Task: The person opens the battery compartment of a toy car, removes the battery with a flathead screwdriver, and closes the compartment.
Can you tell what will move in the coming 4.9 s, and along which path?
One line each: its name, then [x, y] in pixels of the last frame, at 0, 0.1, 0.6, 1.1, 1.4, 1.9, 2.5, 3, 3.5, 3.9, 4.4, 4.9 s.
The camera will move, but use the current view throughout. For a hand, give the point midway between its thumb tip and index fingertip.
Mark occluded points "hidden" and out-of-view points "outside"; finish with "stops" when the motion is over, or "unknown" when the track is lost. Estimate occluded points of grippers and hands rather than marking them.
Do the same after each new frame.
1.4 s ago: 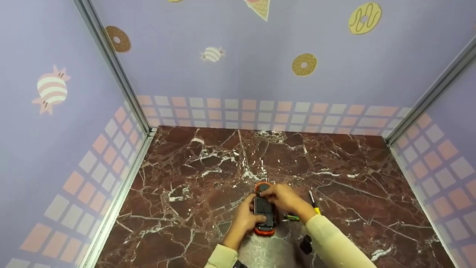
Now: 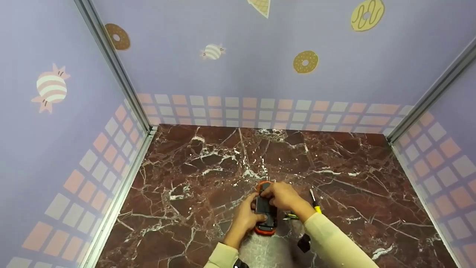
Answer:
left hand: [258, 202] [259, 202] [258, 202] [259, 202] [258, 202] [258, 200] [254, 195] [252, 194] [253, 194] [248, 193] [253, 199] [257, 198]

